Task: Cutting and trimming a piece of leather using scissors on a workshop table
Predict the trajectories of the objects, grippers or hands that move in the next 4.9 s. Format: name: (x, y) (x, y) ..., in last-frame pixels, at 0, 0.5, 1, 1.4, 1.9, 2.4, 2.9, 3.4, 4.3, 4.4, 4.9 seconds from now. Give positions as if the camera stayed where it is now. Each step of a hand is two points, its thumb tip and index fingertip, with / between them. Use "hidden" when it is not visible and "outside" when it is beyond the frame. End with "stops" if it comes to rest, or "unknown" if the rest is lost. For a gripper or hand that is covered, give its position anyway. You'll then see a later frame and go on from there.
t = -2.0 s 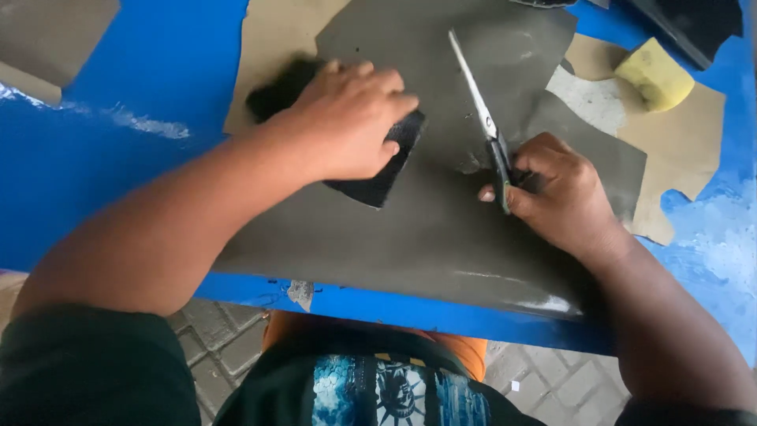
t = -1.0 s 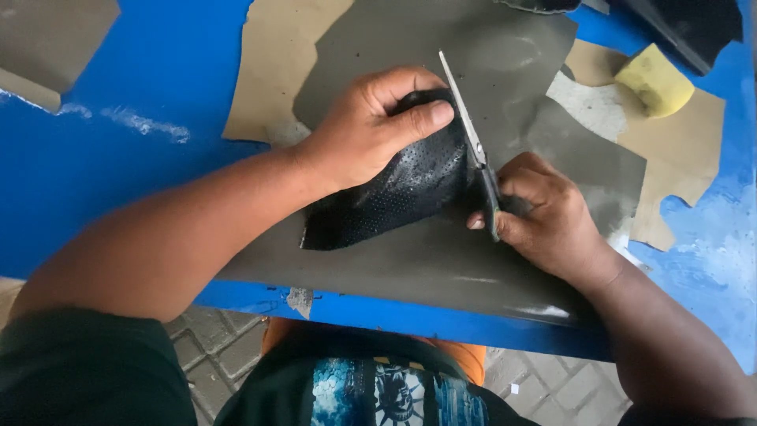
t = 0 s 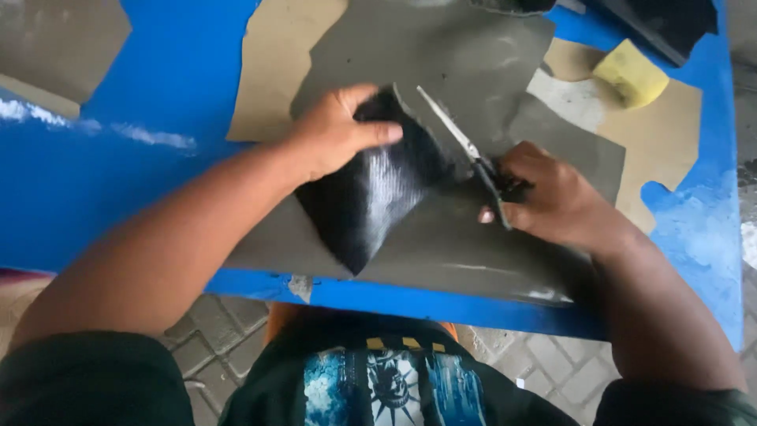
black perforated leather piece: (376, 183) (373, 177) (374, 178) (372, 182) (373, 191) (375, 195) (372, 175) (372, 177) (381, 191) (381, 192) (377, 203)
black-handled scissors: (475, 157) (470, 164) (463, 163) (452, 158) (450, 157) (451, 155) (494, 173) (483, 173) (461, 163) (461, 164) (454, 161)
left hand: (404, 134)/(399, 109) (391, 126)/(396, 108) (397, 129)/(393, 119) (399, 135)/(394, 113) (411, 141)/(408, 111) (414, 163)/(412, 137) (384, 138)/(386, 118) (386, 138)/(390, 114) (402, 152)/(409, 127) (402, 153)/(412, 116) (410, 164)/(406, 146)
right hand: (495, 207)/(500, 187) (487, 225)/(510, 193) (473, 220)/(510, 204) (458, 210)/(481, 194) (453, 206)/(481, 198) (454, 197)/(476, 192) (517, 232)/(521, 198) (504, 229)/(507, 214) (469, 221)/(506, 208) (467, 223)/(504, 206) (463, 217)/(482, 206)

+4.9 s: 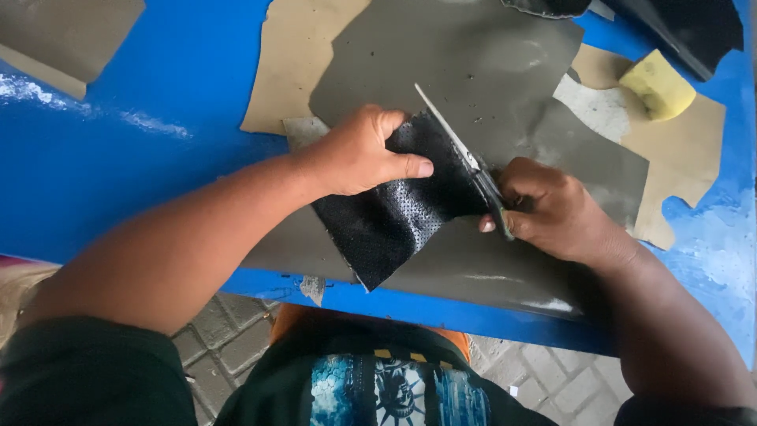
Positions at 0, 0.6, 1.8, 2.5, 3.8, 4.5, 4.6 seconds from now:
black perforated leather piece: (394, 205) (394, 188) (398, 205) (403, 164) (426, 185) (424, 192) (424, 193)
black-handled scissors: (474, 166) (505, 183) (477, 175) (501, 149) (480, 164) (472, 166) (471, 165)
left hand: (431, 166)/(427, 147) (414, 151)/(423, 125) (429, 170)/(424, 154) (411, 117)/(408, 89) (421, 121)/(417, 131) (427, 129)/(425, 135) (430, 134)/(438, 125)
right hand: (482, 224)/(501, 213) (522, 244)/(525, 211) (486, 237)/(522, 216) (502, 213)/(522, 202) (483, 227)/(516, 209) (477, 226)/(512, 213) (475, 226)/(507, 211)

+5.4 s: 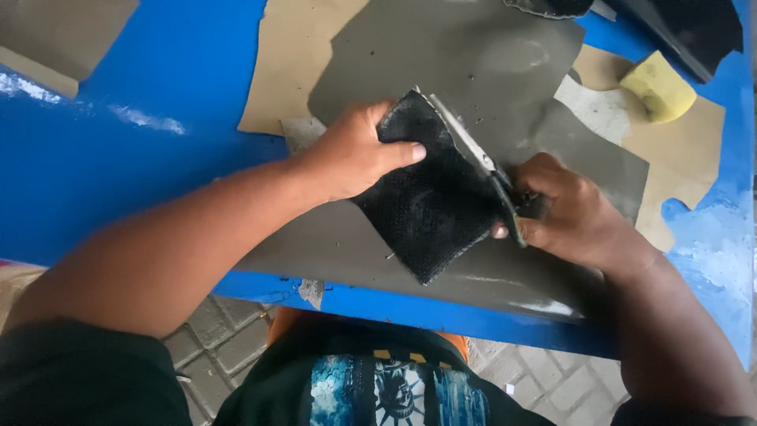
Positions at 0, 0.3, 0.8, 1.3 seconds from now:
black perforated leather piece: (428, 189) (428, 190) (421, 193) (426, 213)
black-handled scissors: (490, 167) (484, 170) (478, 168) (472, 165)
left hand: (421, 149)/(428, 129) (421, 147)/(420, 136) (427, 129)/(406, 147) (441, 153)/(437, 162)
right hand: (496, 232)/(523, 213) (492, 226)/(527, 211) (484, 225)/(514, 214) (477, 224)/(515, 215)

